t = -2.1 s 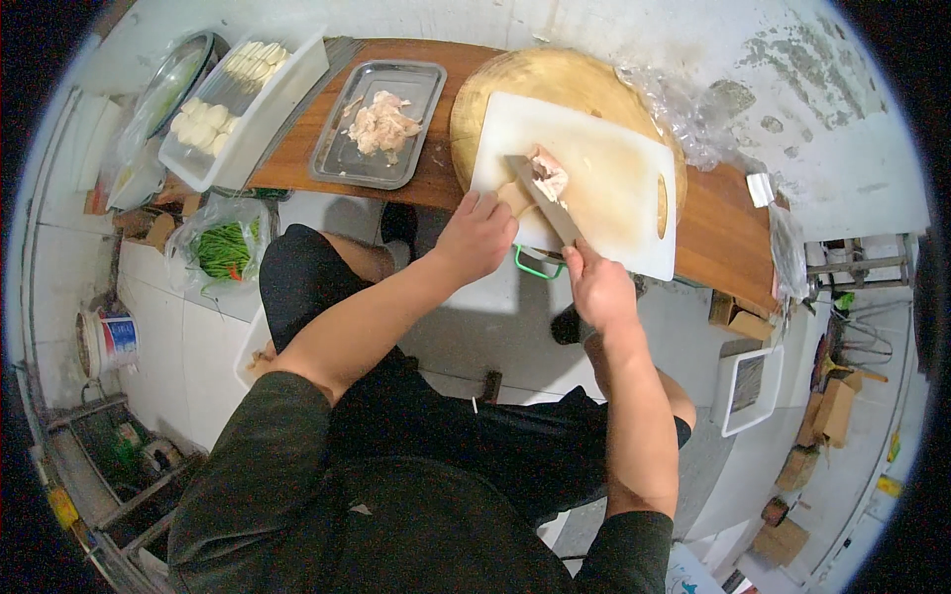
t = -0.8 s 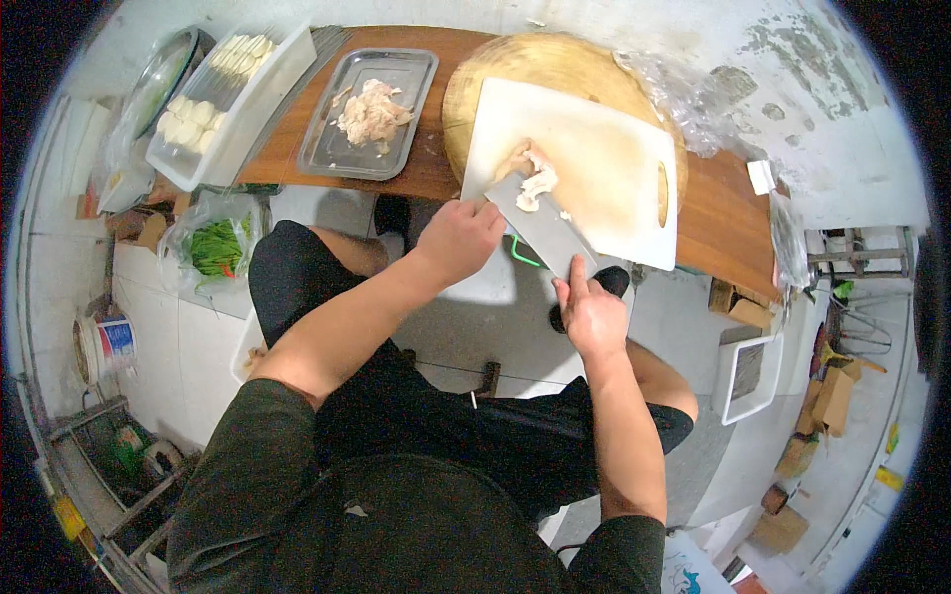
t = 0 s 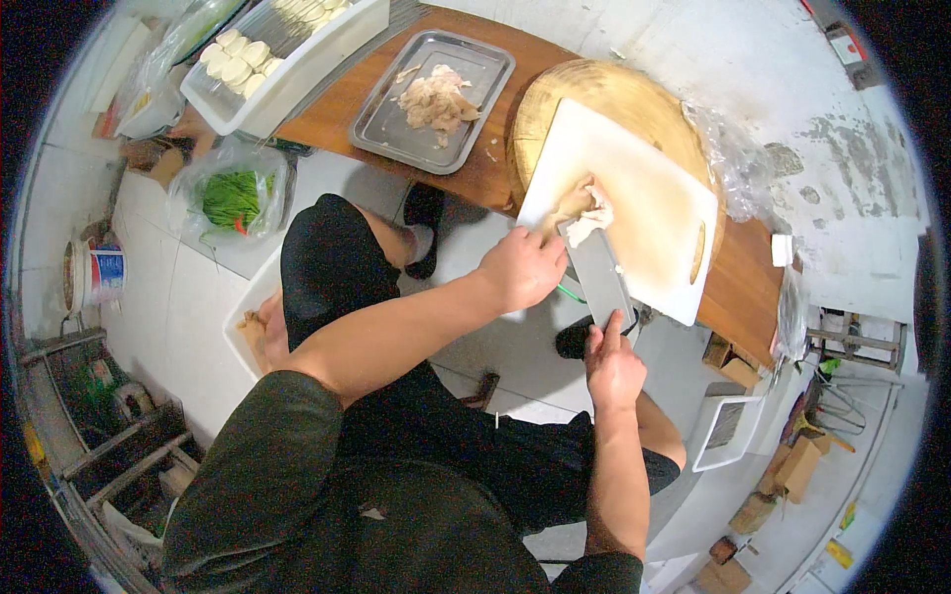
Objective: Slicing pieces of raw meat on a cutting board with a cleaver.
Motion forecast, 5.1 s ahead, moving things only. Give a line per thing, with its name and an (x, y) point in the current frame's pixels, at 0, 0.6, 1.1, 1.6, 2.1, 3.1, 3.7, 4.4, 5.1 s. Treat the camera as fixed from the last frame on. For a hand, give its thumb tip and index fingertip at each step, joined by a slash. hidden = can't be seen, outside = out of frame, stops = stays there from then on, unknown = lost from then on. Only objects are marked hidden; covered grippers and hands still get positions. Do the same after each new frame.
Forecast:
steel cleaver: (597, 273) (601, 232) (614, 231) (594, 250) (589, 265) (577, 273) (582, 247) (587, 240) (590, 236)
long strip of raw poultry skin: (560, 215) (549, 214) (576, 198) (559, 196) (559, 199) (550, 201) (538, 204) (551, 187) (553, 182)
clump of pale fat trimmings: (591, 217) (604, 201) (615, 200) stops
left hand: (548, 268)/(548, 261) (522, 255)/(519, 250) (559, 235)/(564, 218) (548, 242)/(553, 231) (537, 242)/(539, 235) (519, 248)/(523, 240) (524, 241)/(529, 234) (536, 229)/(536, 227) (541, 224)/(546, 218)
right hand: (596, 330)/(620, 312) (604, 288)/(622, 277) (631, 276)/(630, 276) (610, 306)/(621, 296) (603, 324)/(617, 306) (590, 334)/(610, 314) (590, 305)/(609, 291) (595, 299)/(615, 284) (599, 292)/(616, 279)

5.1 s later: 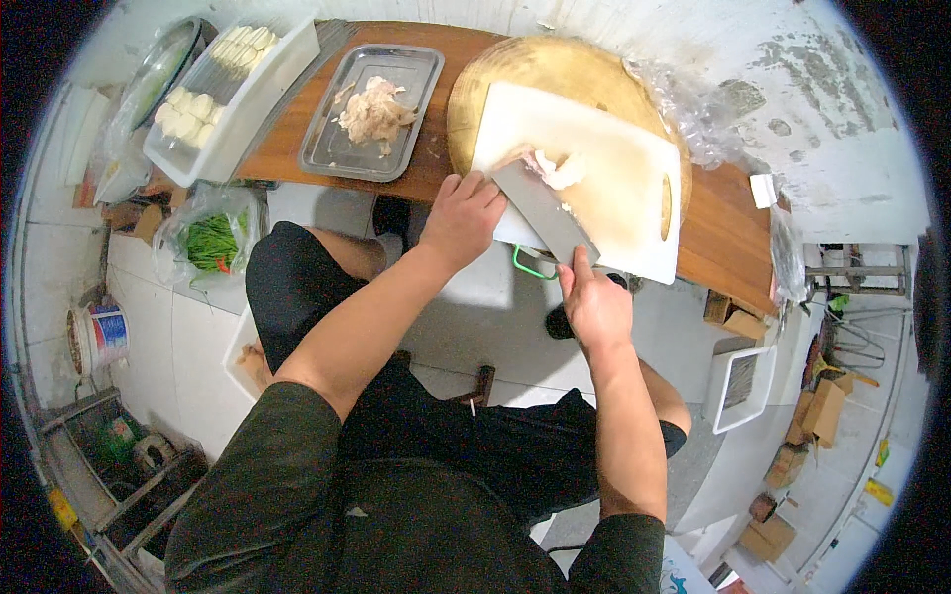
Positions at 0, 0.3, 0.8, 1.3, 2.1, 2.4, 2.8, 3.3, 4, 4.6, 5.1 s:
steel cleaver: (545, 212) (546, 191) (541, 215) (524, 209) (522, 163) (526, 163) (531, 205) (533, 173) (583, 169) (621, 182) (617, 195)
long strip of raw poultry skin: (496, 166) (501, 177) (496, 174) (482, 194) (503, 186) (512, 178) (498, 190) (507, 188) (501, 178) (528, 140) (528, 148)
clump of pale fat trimmings: (559, 169) (559, 169) (559, 169) (559, 169) (559, 169) (559, 169) (559, 169) (559, 169) (587, 160) (605, 154) (613, 158)
left hand: (492, 210)/(496, 203) (494, 209)/(499, 203) (495, 213)/(504, 202) (486, 226)/(495, 216) (496, 227)/(498, 219) (501, 221)/(506, 208) (502, 221)/(503, 209) (499, 225)/(498, 217) (498, 209)/(493, 207) (522, 148)/(525, 145) (518, 194)/(532, 190)
right hand: (564, 267)/(582, 250) (562, 242)/(581, 232) (560, 269)/(578, 254) (544, 263)/(562, 248) (543, 208)/(555, 215) (555, 212)/(561, 219) (555, 258)/(567, 257) (549, 219)/(567, 217) (606, 214)/(598, 246) (633, 225)/(619, 249) (635, 240)/(617, 267)

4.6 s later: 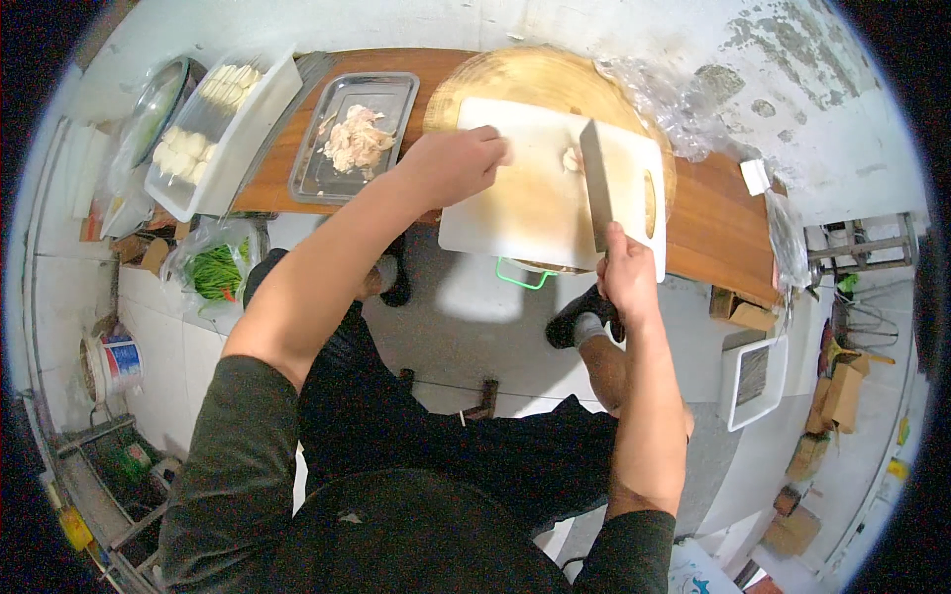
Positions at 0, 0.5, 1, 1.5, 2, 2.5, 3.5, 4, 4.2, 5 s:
steel cleaver: (597, 184) (595, 198) (586, 217) (600, 226) (601, 229) (591, 245) (562, 241) (549, 230) (549, 231) (546, 219)
long strip of raw poultry skin: (498, 153) (503, 161) (498, 170) (496, 166) (487, 168) (476, 171) (483, 181) (500, 175) (501, 172) (496, 182)
left hand: (492, 161)/(495, 159) (496, 207)/(510, 202) (535, 251)/(548, 220) (543, 218)/(558, 207) (542, 216)/(553, 214) (538, 218)/(535, 208) (521, 188)/(518, 177) (498, 174)/(487, 172) (494, 166)/(486, 164) (494, 182)/(485, 180)
right hand: (613, 226)/(603, 253) (617, 241)/(603, 271) (619, 270)/(622, 266) (628, 280)/(632, 278) (627, 282)/(629, 278) (621, 301)/(628, 288) (591, 295)/(601, 281) (572, 288)/(589, 274) (571, 286)/(587, 274) (562, 272)/(580, 266)

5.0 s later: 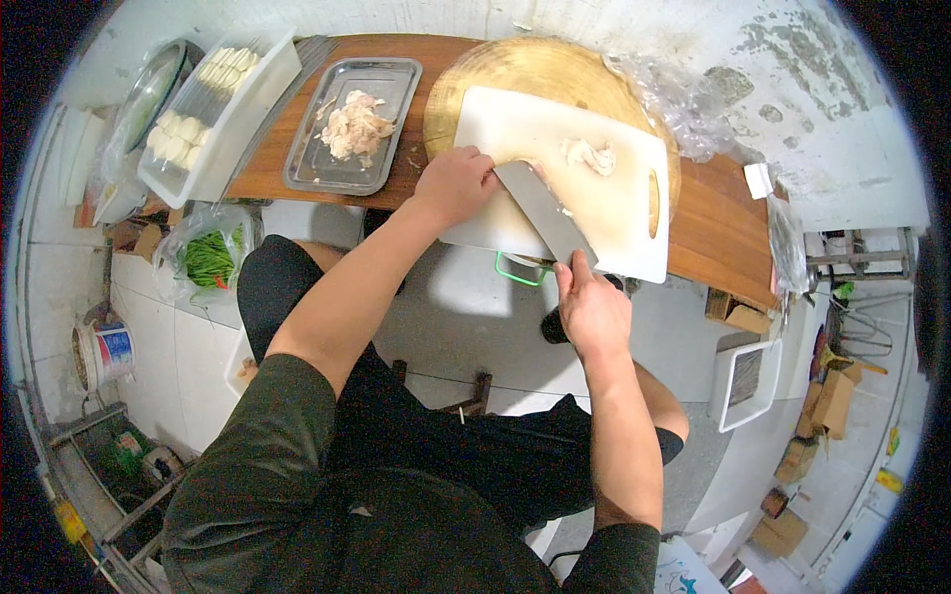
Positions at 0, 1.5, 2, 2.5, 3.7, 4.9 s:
steel cleaver: (545, 212) (540, 200) (535, 195) (546, 178) (577, 216) (650, 198)
long strip of raw poultry skin: (495, 172) (494, 184) (500, 191) (500, 191) (438, 140) (439, 140)
left hand: (493, 172)/(484, 170) (495, 190)/(470, 185) (487, 185)/(474, 195) (481, 194)/(467, 203) (500, 111)/(497, 134) (549, 136)/(546, 132)
right hand: (561, 267)/(579, 261) (562, 257)/(579, 245) (555, 247)/(573, 238) (561, 225)/(579, 220) (594, 270)/(610, 249) (663, 242)/(652, 254)

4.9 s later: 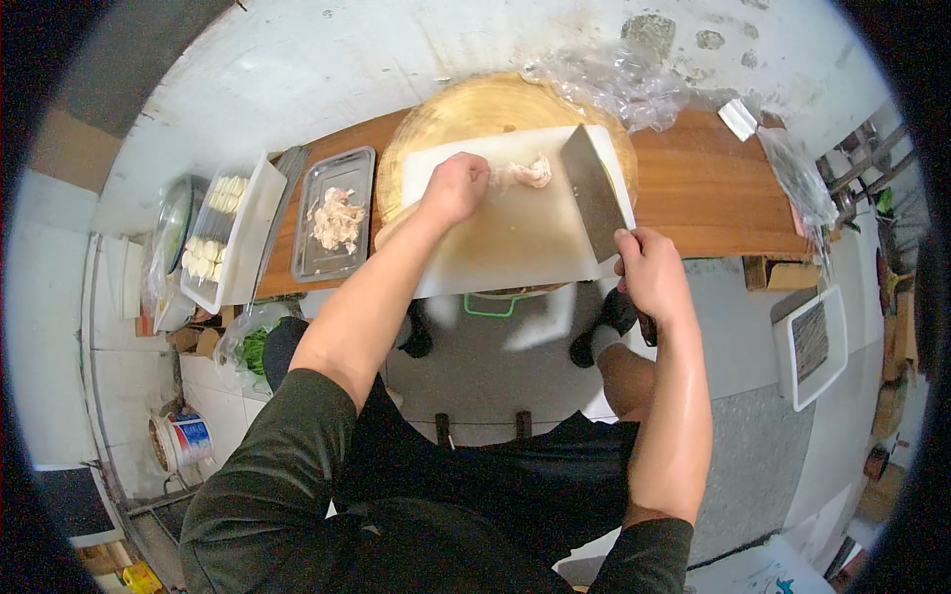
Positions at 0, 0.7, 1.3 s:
steel cleaver: (593, 193) (567, 195) (451, 200)
clump of pale fat trimmings: (526, 174) (527, 176) (443, 171)
left hand: (486, 174)/(485, 170) (546, 184)/(502, 159) (436, 165)/(431, 150)
right hand: (620, 233)/(622, 249) (595, 225)/(599, 242) (474, 230)/(479, 257)

